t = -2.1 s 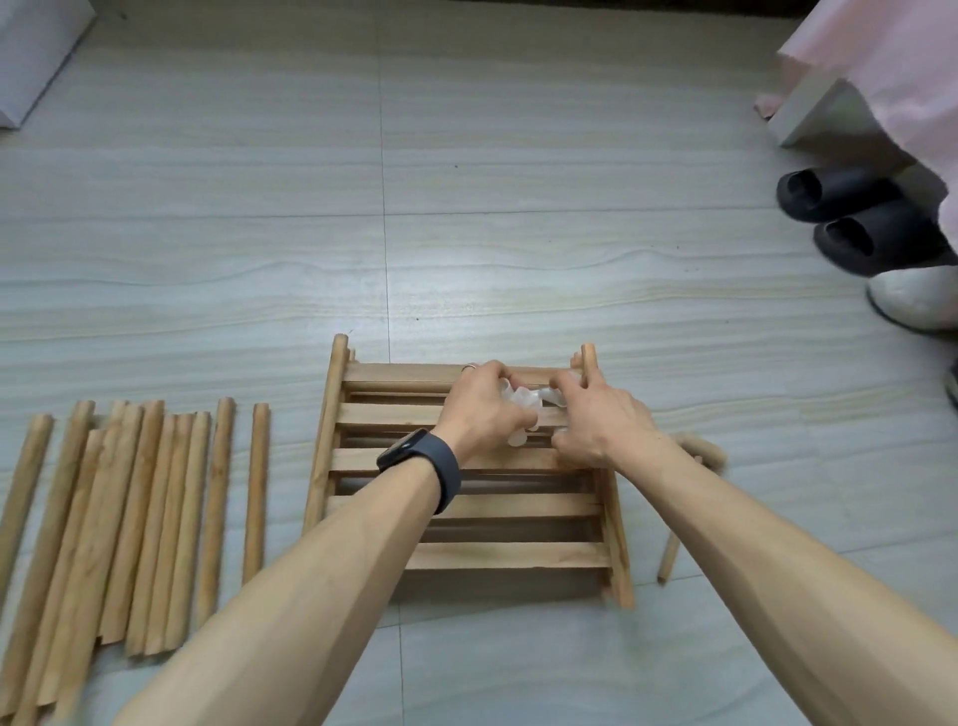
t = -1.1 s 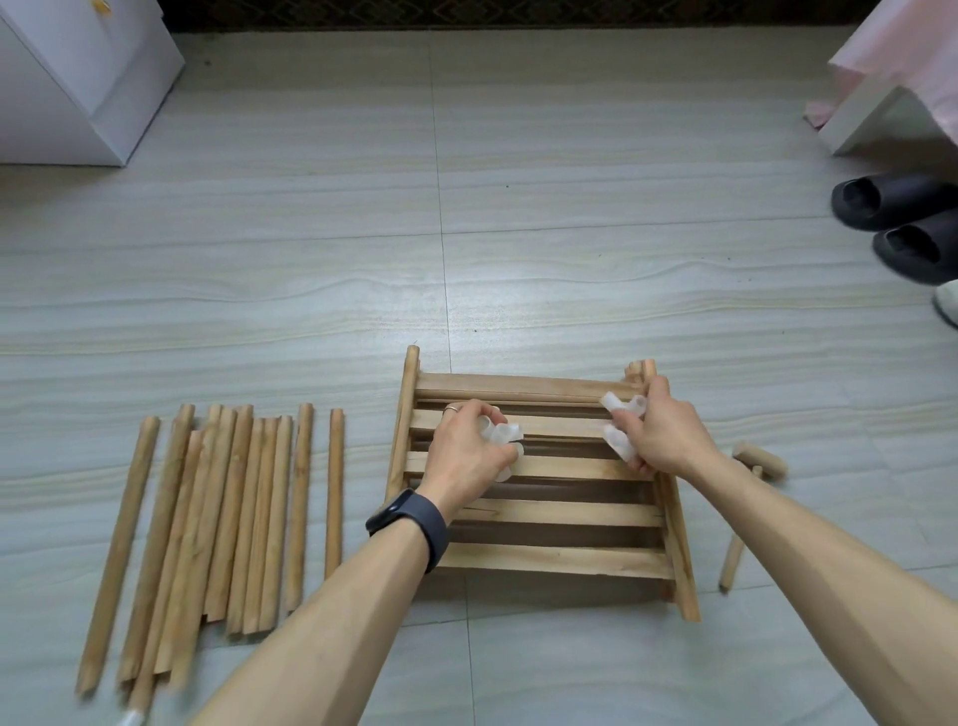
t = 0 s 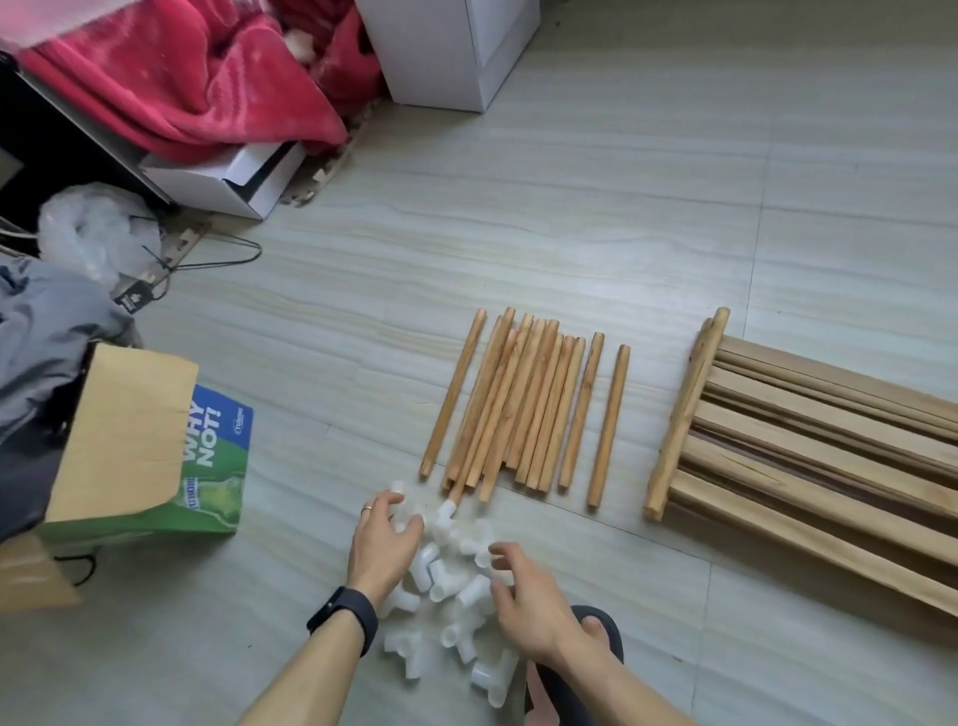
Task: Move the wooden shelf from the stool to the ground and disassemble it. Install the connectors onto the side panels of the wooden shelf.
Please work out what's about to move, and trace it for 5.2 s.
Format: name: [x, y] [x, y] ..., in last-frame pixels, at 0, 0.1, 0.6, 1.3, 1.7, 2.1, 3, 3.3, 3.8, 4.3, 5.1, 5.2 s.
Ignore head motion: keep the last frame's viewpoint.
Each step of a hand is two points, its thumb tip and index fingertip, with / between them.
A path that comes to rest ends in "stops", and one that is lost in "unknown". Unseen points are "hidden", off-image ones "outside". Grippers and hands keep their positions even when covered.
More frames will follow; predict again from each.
slatted wooden panel: [831, 460] [831, 460] [831, 460] [832, 459] [894, 478] outside [797, 423] [770, 440] [792, 478] [807, 481] [825, 489] [825, 489]
stack of slatted wooden panels: [828, 475] [828, 475] [828, 475] [829, 471] [890, 490] outside outside outside outside outside outside outside
left hand: [415, 515]/[406, 497] [420, 518]/[416, 503] [443, 507]/[439, 498] [701, 440]/[669, 406] [753, 448]/[735, 423] [935, 548]/[908, 502] [648, 438]/[642, 416] [636, 441]/[626, 416] [653, 464]/[641, 440] [654, 470]/[651, 445] outside outside
right hand: [497, 576]/[487, 550] [497, 575]/[485, 548] [498, 574]/[485, 534] outside outside outside [951, 551]/outside [908, 565]/[904, 556] [922, 619]/[927, 591] outside outside outside

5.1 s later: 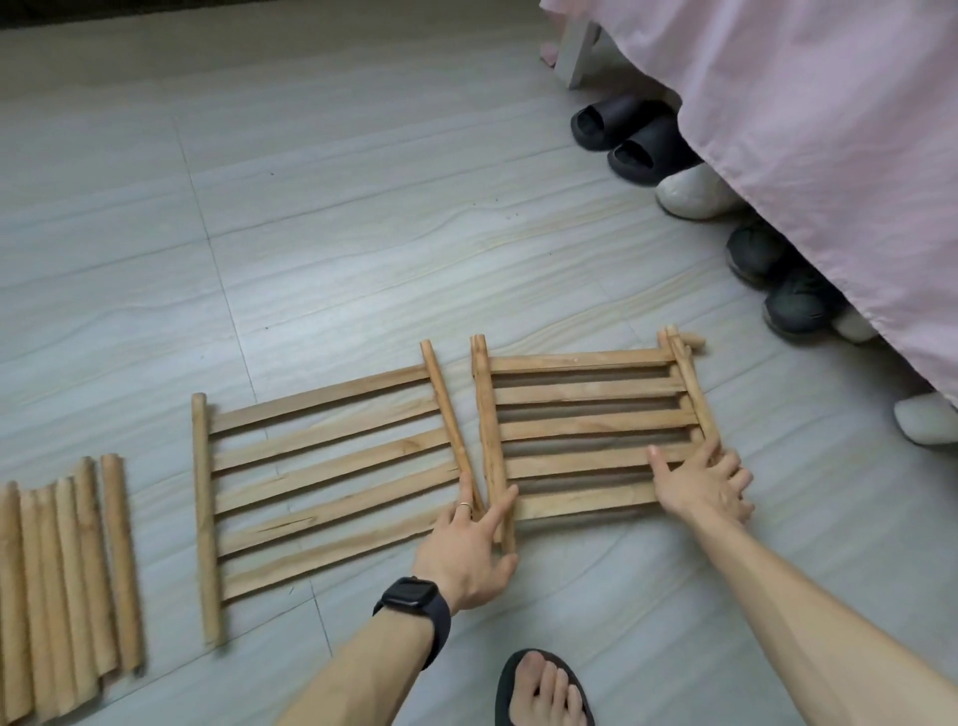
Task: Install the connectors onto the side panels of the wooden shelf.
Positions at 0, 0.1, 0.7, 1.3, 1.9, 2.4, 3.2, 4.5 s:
slatted wooden panel: [332, 472] [332, 472] [332, 472] [332, 472] [350, 543] [337, 553] [344, 520] [348, 524]
stack of slatted wooden panels: [596, 424] [596, 424] [508, 450] stops
white plastic corner connector: hidden hidden hidden outside [122, 630] [275, 539] [335, 468] [278, 410]
left hand: [516, 549]/[516, 481] [512, 548]/[512, 475] [52, 663]/[53, 639] outside [80, 613]/[127, 638] [277, 519]/[291, 523] [214, 544]/[197, 536] [223, 487]/[213, 471]
right hand: [657, 446]/[715, 442] [642, 448]/[681, 427] [341, 601]/[315, 547] [342, 631]/[304, 563] [320, 634]/[330, 619] [288, 523]/[283, 522] [334, 457]/[341, 465] [242, 435]/[252, 402]

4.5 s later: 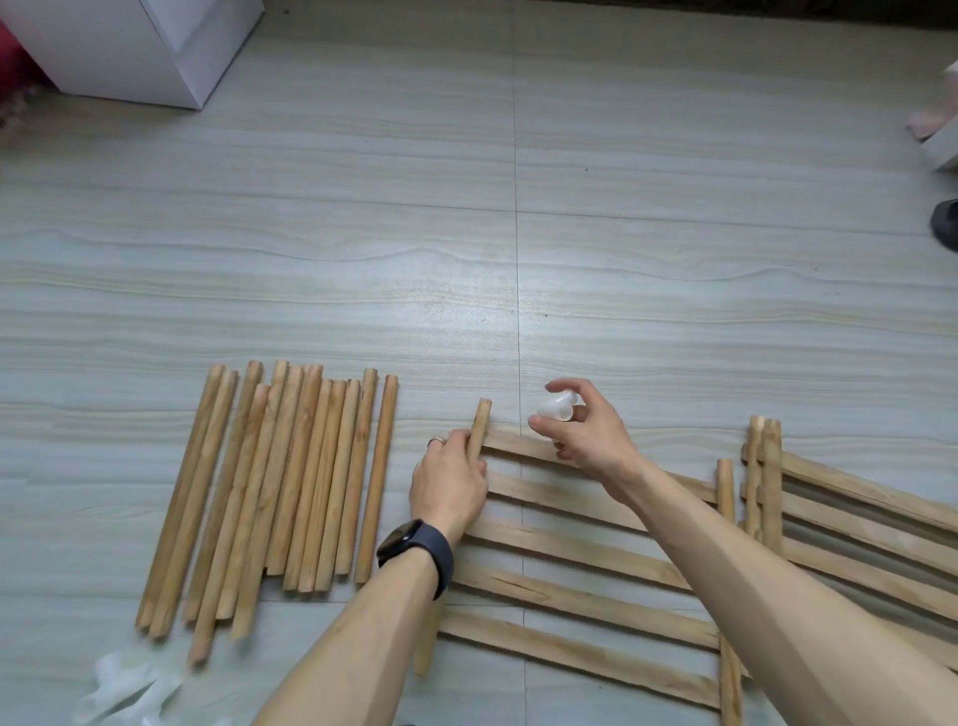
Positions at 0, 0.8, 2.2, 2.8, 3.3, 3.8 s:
slatted wooden panel: [588, 554] [571, 587] [573, 586] [560, 549] [565, 575] [565, 575]
white plastic corner connector: [558, 406] [492, 395] [477, 404] [448, 413] stops
left hand: [481, 454]/[470, 433] [463, 488]/[450, 459] [462, 488]/[450, 459] [438, 466]/[426, 442] [207, 558]/[197, 532] [114, 677]/[128, 648]
right hand: [527, 417]/[543, 389] [465, 388]/[491, 398] [461, 411]/[465, 407] [492, 473]/[500, 428] [482, 601]/[485, 525] [489, 604]/[489, 531]

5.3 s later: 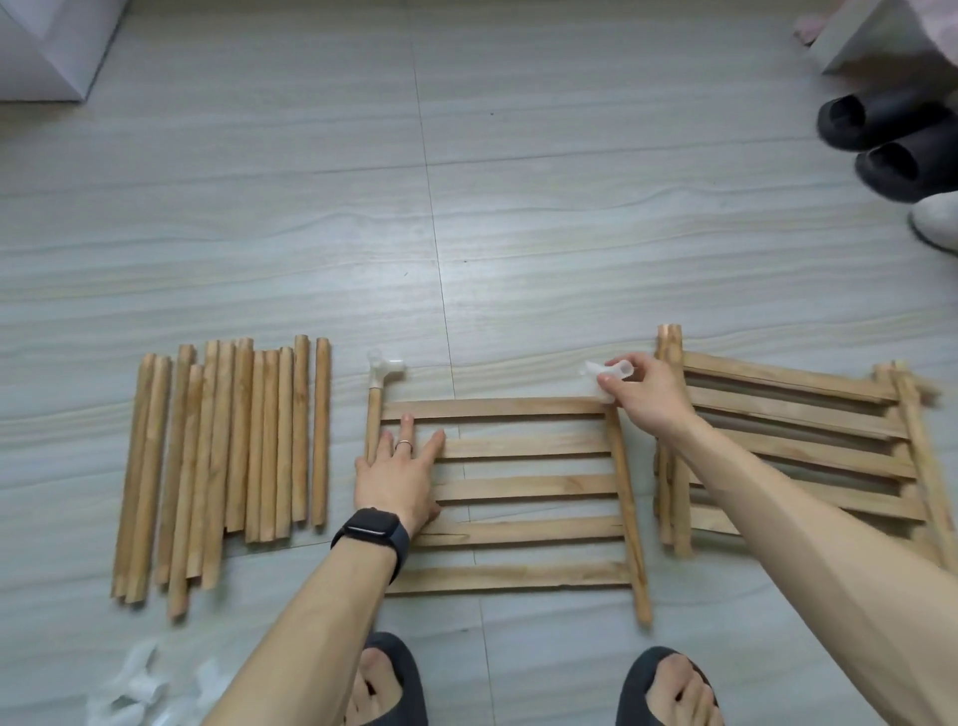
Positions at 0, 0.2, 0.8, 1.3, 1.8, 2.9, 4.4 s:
white plastic corner connector: [608, 373] [607, 348] [601, 354] [602, 357] [598, 303] stops
white plastic corner connector: hidden hidden hidden hidden hidden [340, 545] [370, 535]
left hand: [436, 500]/[440, 422] [431, 492]/[442, 423] [430, 488]/[440, 421] [433, 480]/[441, 417] [411, 433]/[410, 392] [346, 510]/[348, 525] [377, 518]/[363, 514]
right hand: [600, 373]/[605, 368] [601, 346]/[606, 341] [601, 358]/[603, 345] [605, 357]/[623, 350] [475, 516]/[467, 457] [495, 490]/[476, 464] [496, 489]/[481, 471]

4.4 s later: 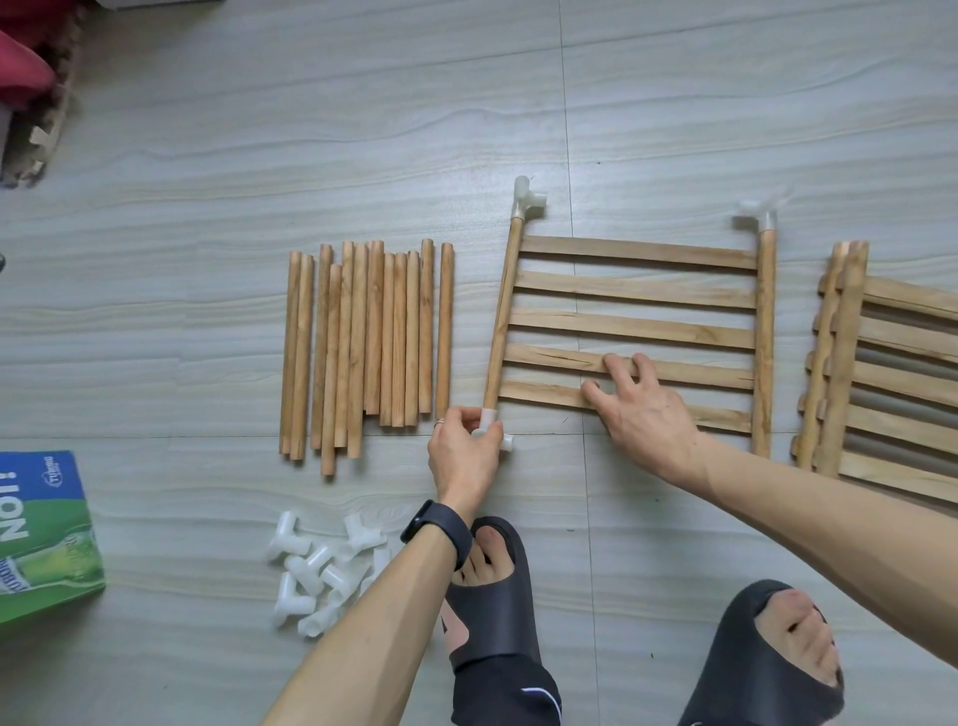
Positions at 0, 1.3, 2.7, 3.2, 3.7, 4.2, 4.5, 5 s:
white plastic corner connector: hidden [434, 389] [725, 496] [730, 501] [741, 493] [750, 482] [757, 478] [765, 482]
left hand: [495, 419]/[481, 414] [433, 377]/[431, 380] [576, 401]/[584, 390] [571, 401]/[584, 389] [576, 398]/[585, 394] [579, 402]/[588, 397] [586, 403]/[596, 395] [355, 360]/[338, 338]
right hand: [614, 407]/[598, 388] [587, 418]/[589, 379] [763, 464]/[750, 484] [734, 489]/[754, 503] [746, 488]/[761, 495] [748, 478]/[772, 496] [742, 467]/[782, 484] [595, 442]/[576, 384]

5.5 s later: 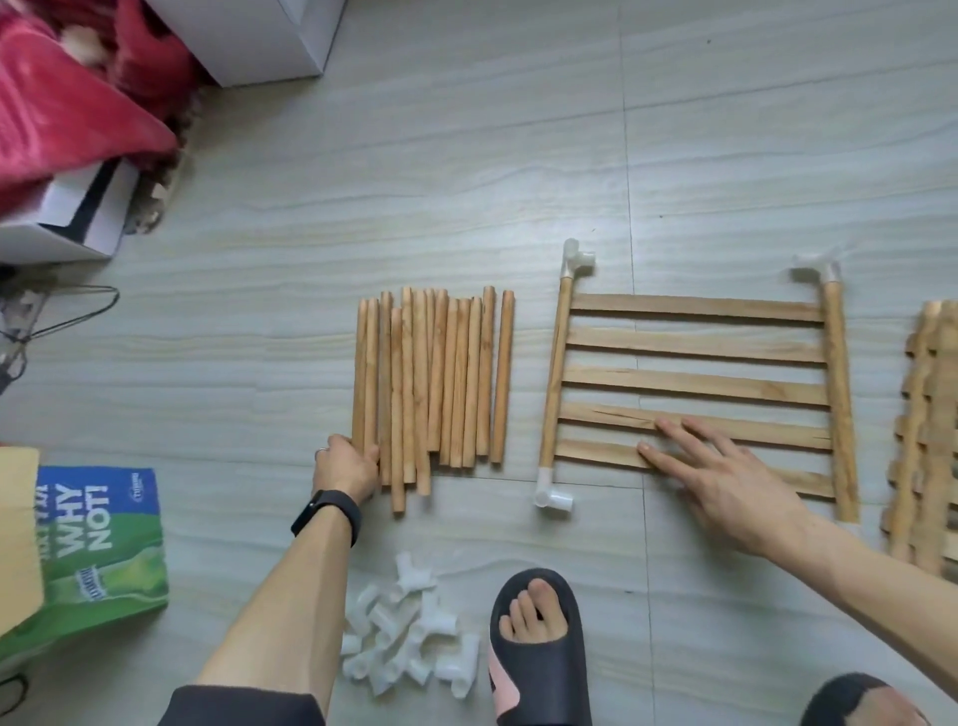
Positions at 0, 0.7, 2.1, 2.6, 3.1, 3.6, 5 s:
white plastic corner connector: [854, 559] [854, 559] [854, 559] [854, 559] [854, 559] [844, 555] [851, 584]
wooden rod: [359, 392] [640, 339] [734, 520] [708, 545] [684, 533] [688, 534] [666, 525]
left hand: [372, 446]/[350, 451] [553, 400]/[558, 390] [536, 483]/[543, 477] [538, 481]/[533, 471] [565, 483]/[560, 437] [698, 548]/[675, 524] [686, 538]/[678, 515]
right hand: [680, 484]/[641, 435] [638, 434]/[646, 416] [686, 517]/[680, 516] [668, 534]/[657, 525] [874, 582]/[848, 595] [822, 544]/[837, 548] [847, 591]/[846, 581]

